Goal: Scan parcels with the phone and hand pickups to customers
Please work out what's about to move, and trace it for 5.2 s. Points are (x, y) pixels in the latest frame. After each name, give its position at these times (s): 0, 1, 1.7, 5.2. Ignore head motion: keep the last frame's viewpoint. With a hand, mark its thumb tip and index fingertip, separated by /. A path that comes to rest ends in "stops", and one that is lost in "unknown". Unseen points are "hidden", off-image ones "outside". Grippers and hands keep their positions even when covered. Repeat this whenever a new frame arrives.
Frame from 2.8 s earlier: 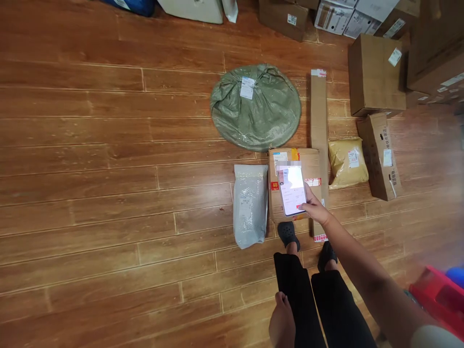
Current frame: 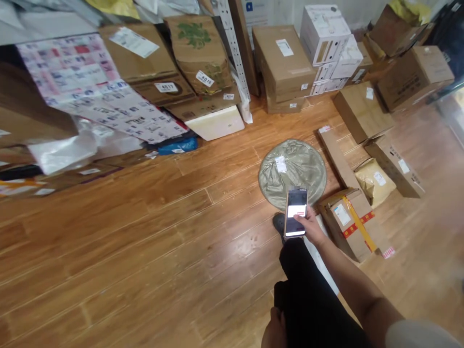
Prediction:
smartphone: (296, 213) (282, 222) (321, 234) (278, 171)
right hand: (292, 215)/(296, 204) (277, 222)/(282, 219) (321, 238)/(318, 231) (279, 183)/(277, 171)

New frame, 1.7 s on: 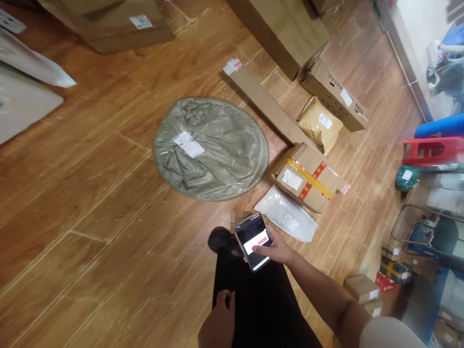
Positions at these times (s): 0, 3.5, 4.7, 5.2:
smartphone: (254, 241) (144, 176) (287, 295) (306, 250)
right hand: (250, 252)/(253, 234) (148, 199)/(146, 174) (291, 305)/(283, 285) (310, 257)/(304, 246)

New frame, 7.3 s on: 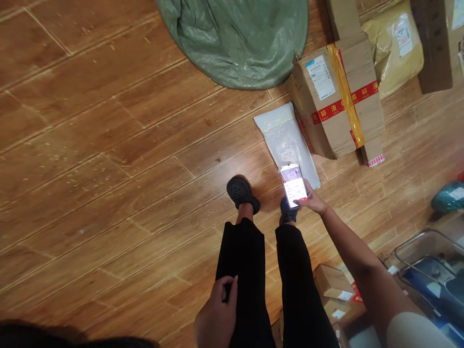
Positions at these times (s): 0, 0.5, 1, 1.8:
smartphone: (294, 185) (286, 186) (271, 191) (254, 217)
right hand: (292, 203)/(292, 178) (288, 207)/(286, 179) (272, 211)/(273, 180) (256, 241)/(258, 204)

